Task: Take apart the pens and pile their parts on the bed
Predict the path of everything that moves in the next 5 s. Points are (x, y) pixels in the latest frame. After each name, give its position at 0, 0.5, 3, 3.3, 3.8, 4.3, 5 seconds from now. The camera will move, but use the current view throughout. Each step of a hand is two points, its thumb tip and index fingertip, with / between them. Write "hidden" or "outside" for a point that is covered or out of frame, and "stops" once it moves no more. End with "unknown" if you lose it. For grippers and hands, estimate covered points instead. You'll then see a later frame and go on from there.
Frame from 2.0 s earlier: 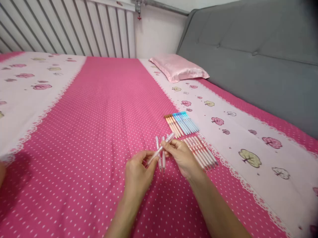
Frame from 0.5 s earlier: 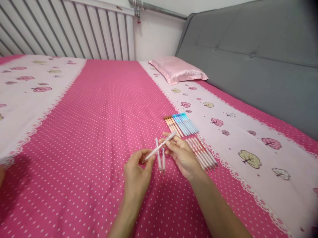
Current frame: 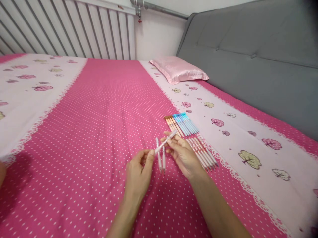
white pen with pink grip: (164, 142) (164, 142) (139, 157) (148, 147) (138, 146) (134, 146) (134, 146)
white pen with pink grip: (159, 155) (159, 155) (159, 155) (159, 155) (159, 155) (159, 155) (157, 144)
left hand: (154, 152)/(154, 155) (153, 152)/(154, 158) (132, 154)/(132, 150) (135, 153)/(134, 146) (138, 157)/(138, 150) (140, 154)/(138, 150) (156, 156)/(156, 155)
right hand: (167, 140)/(166, 134) (167, 140)/(166, 132) (145, 159)/(140, 161) (151, 150)/(151, 151) (145, 157)/(139, 146) (154, 152)/(157, 153) (155, 145)/(157, 151)

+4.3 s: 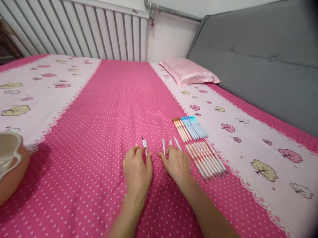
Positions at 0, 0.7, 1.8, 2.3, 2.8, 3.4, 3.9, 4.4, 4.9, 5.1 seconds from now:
white pen with pink grip: (164, 147) (167, 144) (174, 140) (174, 142) (173, 142) (174, 143) (178, 139) (182, 139) (199, 132) (167, 139)
left hand: (148, 152)/(145, 149) (164, 156)/(164, 155) (157, 149)/(162, 159) (162, 153)/(160, 150) (162, 153)/(157, 148) (156, 149)/(163, 165) (161, 153)/(162, 158) (156, 150)/(161, 166) (133, 144)/(136, 154) (132, 147)/(131, 151)
right hand: (161, 153)/(164, 153) (164, 145)/(165, 151) (175, 140)/(169, 138) (175, 141)/(169, 138) (175, 141)/(169, 139) (175, 141)/(168, 140) (177, 139)/(171, 138) (190, 132)/(183, 132) (194, 134)/(188, 135) (162, 145)/(155, 146)

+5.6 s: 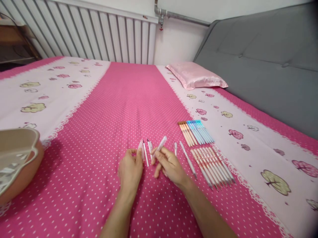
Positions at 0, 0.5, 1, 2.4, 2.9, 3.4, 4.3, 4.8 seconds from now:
white pen with pink grip: (160, 145) (154, 152) (153, 146) stops
white pen with pink grip: (175, 149) (175, 149) (175, 149) (176, 147) (178, 146) (178, 146) (180, 147) (185, 144)
left hand: (141, 149)/(139, 155) (145, 148)/(144, 153) (150, 149)/(147, 153) (171, 160)/(166, 156) (172, 161)/(167, 155) (168, 157)/(166, 157) (170, 158)/(170, 157) (164, 152)/(172, 171)
right hand: (157, 152)/(153, 156) (158, 153)/(159, 154) (174, 156)/(178, 156) (177, 147)/(171, 144) (179, 146)/(174, 143) (180, 145)/(174, 143) (181, 147)/(175, 143) (197, 139)/(190, 138)

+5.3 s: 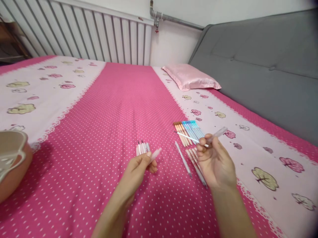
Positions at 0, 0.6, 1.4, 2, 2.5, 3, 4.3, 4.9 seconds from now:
white pen with pink grip: (217, 135) (160, 148) (152, 147) stops
white pen with grey grip: (183, 159) (183, 159) (183, 159) (175, 150) (176, 150) (176, 149) (180, 146) (180, 147)
left hand: (152, 153)/(158, 167) (133, 149)/(134, 160) (134, 151)/(131, 155) (170, 165)/(162, 155) (169, 164)/(168, 166) (163, 156)/(164, 159) (161, 157)/(160, 161) (161, 157)/(161, 161)
right hand: (210, 137)/(206, 138) (159, 156)/(160, 164) (181, 154)/(183, 151) (173, 151)/(172, 152) (171, 153)/(170, 151) (174, 150)/(171, 146) (180, 147)/(176, 143) (179, 148)/(175, 144)

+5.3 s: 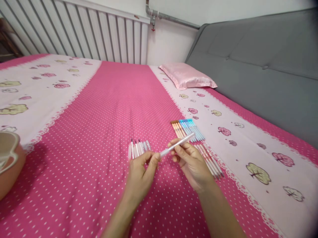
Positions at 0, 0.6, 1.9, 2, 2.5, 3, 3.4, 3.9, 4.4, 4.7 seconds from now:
white pen with grey grip: (177, 144) (179, 145) (156, 141) (157, 143) (154, 147) stops
white pen with red pattern: hidden hidden (192, 166) (192, 166) (189, 158) (187, 152) (172, 159) (168, 153) (172, 152) (174, 147)
pair of white patterned pens: hidden hidden (196, 165) (196, 165) (193, 158) (192, 152) (179, 163) (180, 167) (184, 164) (186, 159)
left hand: (159, 155)/(161, 164) (154, 151)/(160, 171) (135, 152)/(133, 155) (135, 152)/(133, 156) (141, 152)/(136, 156) (145, 153)/(141, 158) (171, 159)/(172, 163) (167, 162)/(164, 164) (165, 156)/(171, 171) (170, 163)/(162, 158)
right hand: (176, 146)/(172, 142) (187, 139)/(182, 138) (153, 147)/(155, 153) (156, 150)/(160, 156) (186, 152)/(190, 149) (192, 159)/(193, 156) (173, 149)/(171, 150) (167, 148)/(171, 151) (171, 148)/(170, 146) (175, 145)/(176, 142)

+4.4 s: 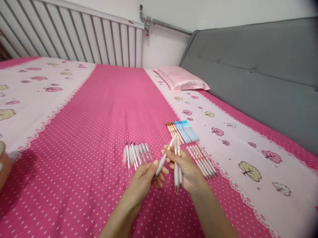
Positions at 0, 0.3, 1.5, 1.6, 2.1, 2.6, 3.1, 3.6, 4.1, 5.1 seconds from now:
white pen with red pattern: (166, 155) (168, 149) (168, 148) (169, 148) (169, 148) (168, 150) (156, 153) (144, 144) (159, 150) hidden
pair of white patterned pens: (178, 165) (180, 161) (179, 161) (179, 161) (180, 161) (179, 162) (189, 160) (159, 151) (174, 158) (159, 154)
left hand: (159, 158)/(167, 173) (165, 165)/(157, 161) (161, 162)/(156, 158) (160, 160)/(158, 162) (161, 160)/(159, 161) (156, 156)/(160, 173) (150, 153)/(156, 169) (140, 149)/(145, 160) (152, 159)/(149, 167) (142, 153)/(141, 155)
right hand: (166, 150)/(165, 148) (169, 147)/(171, 144) (170, 146)/(171, 141) (170, 146)/(172, 141) (171, 147)/(171, 141) (171, 147)/(172, 141) (188, 138)/(183, 138) (153, 152)/(154, 152) (168, 143)/(169, 146) (156, 139)/(155, 139)

